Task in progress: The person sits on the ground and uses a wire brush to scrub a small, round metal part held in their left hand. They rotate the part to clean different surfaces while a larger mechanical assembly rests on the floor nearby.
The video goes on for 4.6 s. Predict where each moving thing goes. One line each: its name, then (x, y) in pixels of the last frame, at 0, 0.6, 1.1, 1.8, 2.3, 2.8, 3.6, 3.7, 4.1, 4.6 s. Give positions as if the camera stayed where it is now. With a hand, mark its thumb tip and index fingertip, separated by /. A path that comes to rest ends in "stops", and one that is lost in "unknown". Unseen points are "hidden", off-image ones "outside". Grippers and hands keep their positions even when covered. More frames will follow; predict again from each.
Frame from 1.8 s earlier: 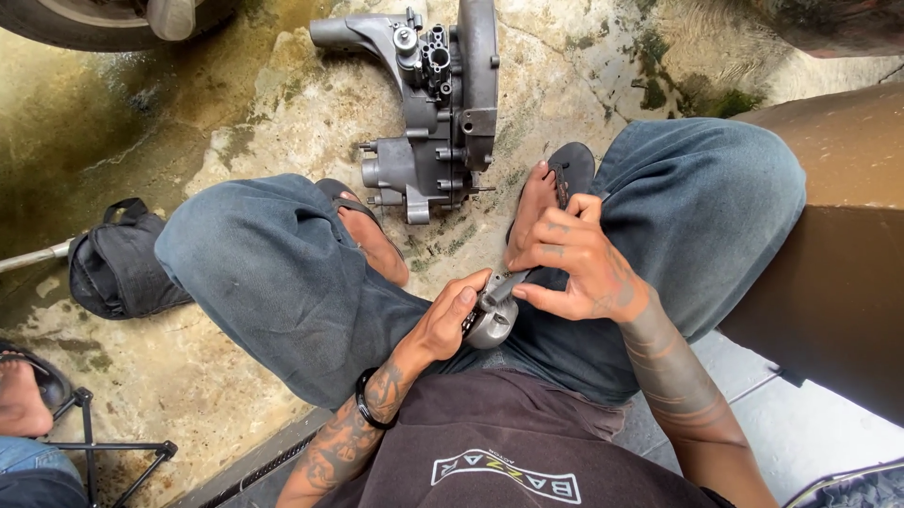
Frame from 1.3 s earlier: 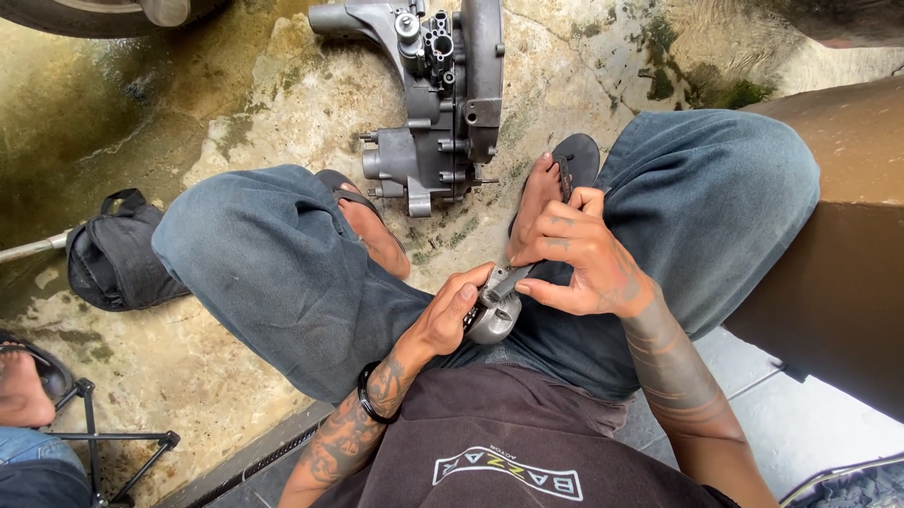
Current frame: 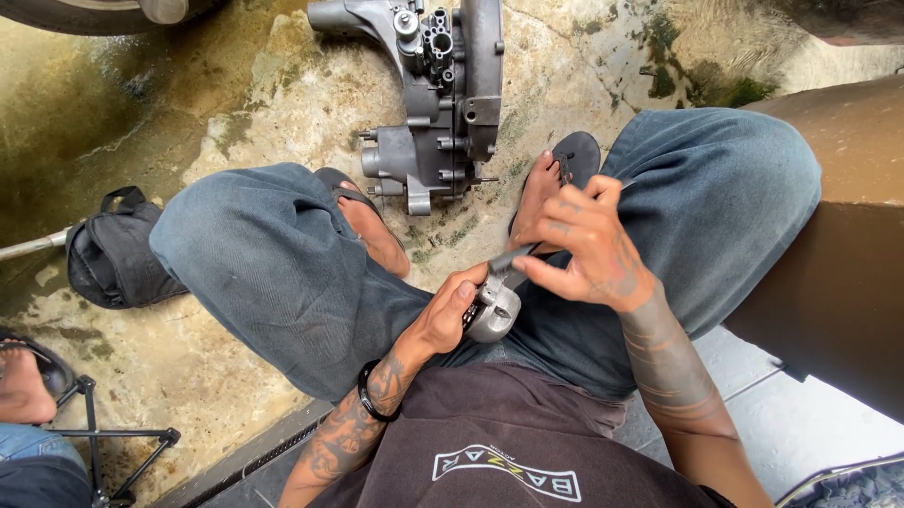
grey wire brush: (534, 247) (529, 251) (529, 246) (531, 244) (530, 244) (528, 240) (517, 249) (515, 257) stops
left hand: (475, 276)/(520, 281) (466, 275)/(515, 282) (460, 266)/(516, 268) (461, 272)/(516, 270) (458, 268)/(506, 256) (472, 279)/(501, 256) (468, 277)/(493, 264) (475, 276)/(503, 258) stops

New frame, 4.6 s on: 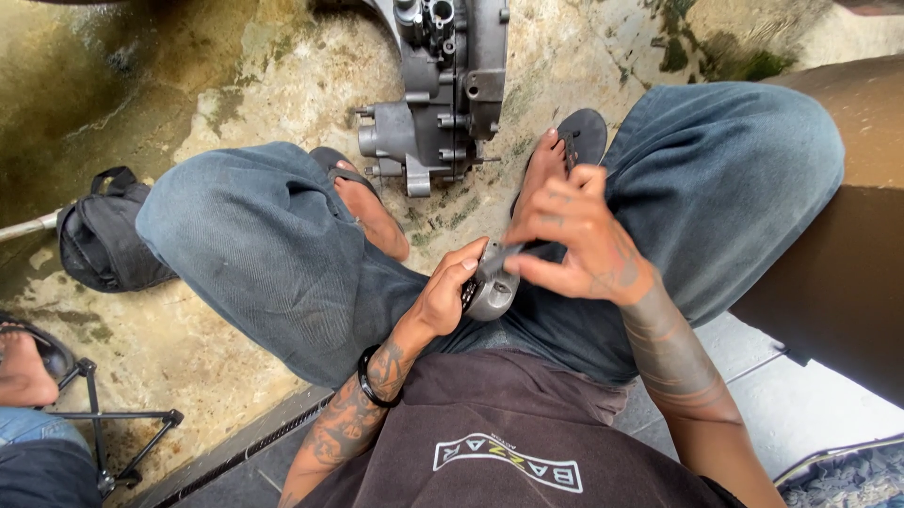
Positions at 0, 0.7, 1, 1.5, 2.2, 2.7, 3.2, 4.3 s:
grey wire brush: (518, 247) (528, 235) (525, 244) (525, 243) (534, 228) (536, 224) (537, 221) (528, 238)
right hand: (501, 255)/(510, 241) (506, 249)/(516, 236) (502, 254)/(514, 242) (505, 248)/(517, 240) (504, 248)/(514, 235) (507, 243)/(516, 231) (509, 237)/(519, 225) (508, 247)/(519, 233)

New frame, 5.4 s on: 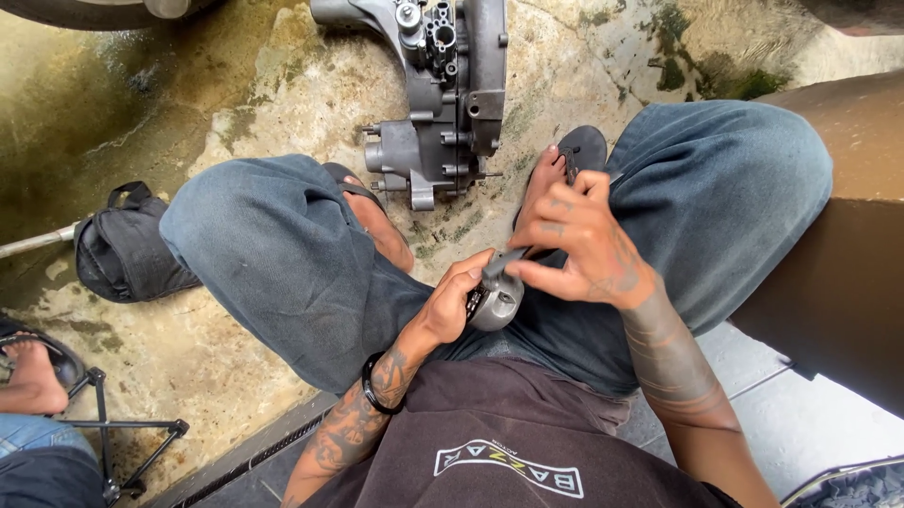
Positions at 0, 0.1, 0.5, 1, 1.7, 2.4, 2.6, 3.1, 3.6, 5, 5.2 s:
grey wire brush: (525, 251) (534, 236) (522, 263) (521, 259) (530, 242) (537, 231) (539, 232) (538, 231) (540, 233) (545, 232) (540, 239)
left hand: (484, 273)/(511, 259) (478, 271)/(501, 253) (479, 273)/(507, 259) (479, 274)/(506, 262) (482, 271)/(513, 250) (482, 272)/(514, 258) (486, 271)/(519, 256) (484, 271)/(520, 257) (488, 273)/(522, 265) (493, 269)/(529, 256) (491, 269)/(526, 254)
right hand: (504, 257)/(517, 245) (505, 257)/(518, 243) (502, 270)/(511, 252) (503, 269)/(514, 251) (504, 261)/(519, 243) (506, 252)/(525, 238) (510, 251)/(527, 236) (510, 251)/(526, 235) (507, 255)/(524, 239) (516, 255)/(530, 238) (516, 253)/(534, 237)

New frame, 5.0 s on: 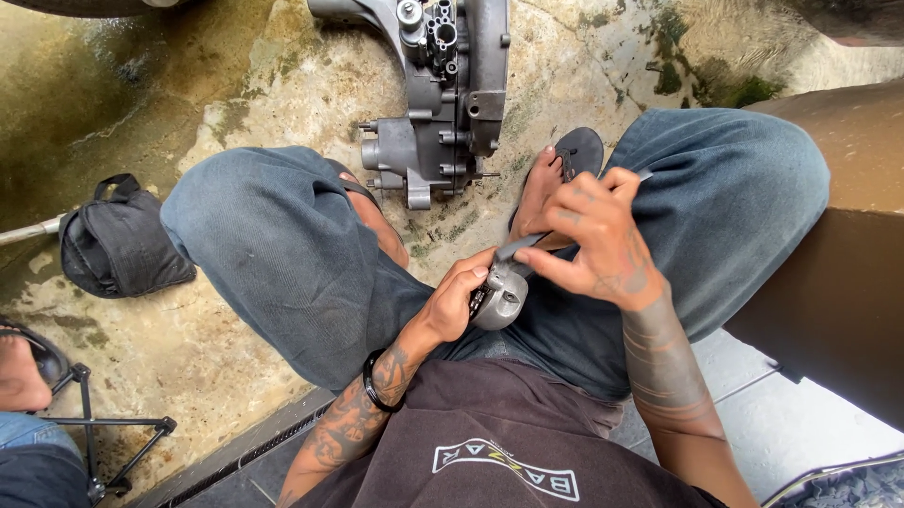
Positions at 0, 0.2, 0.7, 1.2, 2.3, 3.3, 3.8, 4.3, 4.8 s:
small round silver metal housing: (499, 298) (497, 298) (498, 295) (499, 297) (496, 293) (493, 287) (493, 284) (491, 282) (482, 288)
grey wire brush: (544, 236) (538, 243) (541, 233) (532, 246) (537, 224) (529, 228) (531, 225) (525, 225) (517, 231)
left hand: (490, 272)/(525, 259) (487, 271)/(523, 256) (485, 273)/(516, 270) (488, 268)/(520, 259) (486, 266)/(522, 247) (479, 259)/(511, 238) (478, 257)/(509, 230) (476, 255)/(501, 231) (467, 253)/(493, 228)
right hand: (514, 259)/(528, 242) (514, 257)/(532, 241) (509, 259)/(530, 241) (509, 266)/(523, 247) (511, 244)/(529, 229) (502, 249)/(516, 233) (503, 245)/(522, 231) (495, 246)/(508, 231) (491, 250)/(507, 226)

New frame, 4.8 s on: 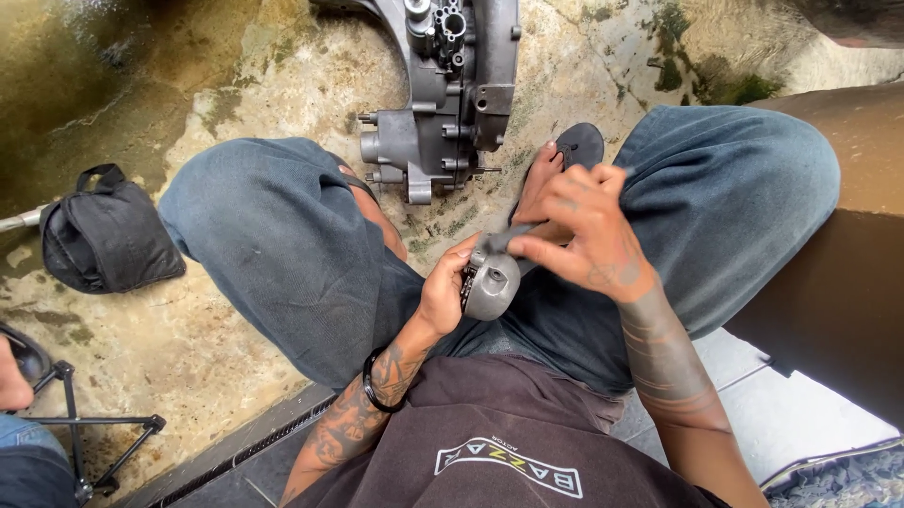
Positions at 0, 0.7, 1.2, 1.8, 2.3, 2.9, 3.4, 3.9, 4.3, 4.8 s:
grey wire brush: (531, 227) (521, 238) (517, 247) (525, 224) (528, 219) (531, 208) (529, 205) (524, 215) stops
left hand: (473, 248)/(500, 223) (468, 247)/(488, 223) (472, 240)/(493, 218) (466, 242)/(490, 218) (459, 244)/(483, 221) (460, 241)/(485, 219) (454, 239)/(489, 230) (465, 235)/(496, 215) (461, 237)/(488, 216) (459, 239)/(488, 216)
right hand: (505, 246)/(520, 222) (502, 253)/(516, 225) (500, 260)/(514, 234) (503, 241)/(518, 213) (508, 238)/(529, 214) (510, 222)/(522, 197) (508, 225)/(518, 198) (504, 231)/(516, 202) (507, 232)/(518, 201) (508, 234)/(522, 210)

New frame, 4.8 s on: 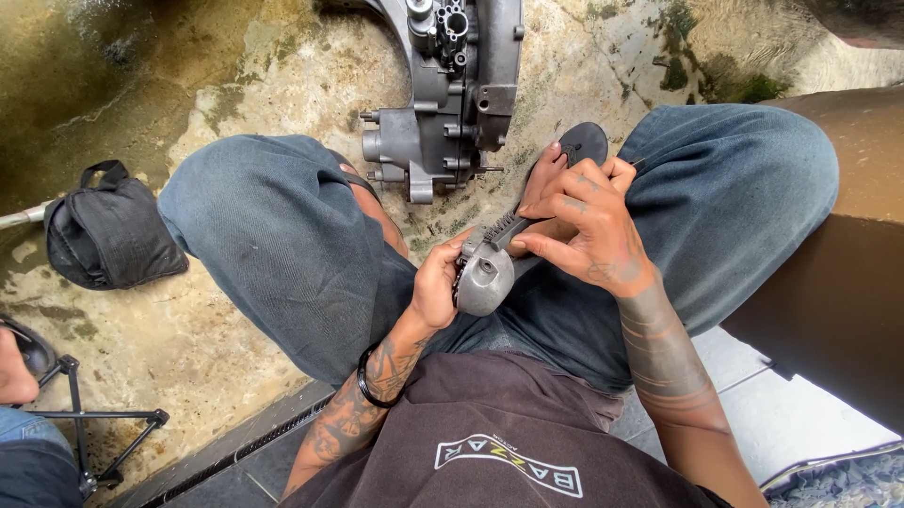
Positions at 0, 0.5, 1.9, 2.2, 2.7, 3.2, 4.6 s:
left hand: (459, 242)/(489, 218) (462, 241)/(490, 219) (482, 244)/(497, 215) (467, 239)/(487, 212) (464, 243)/(489, 219) (471, 245)/(492, 219) (468, 250)/(489, 227)

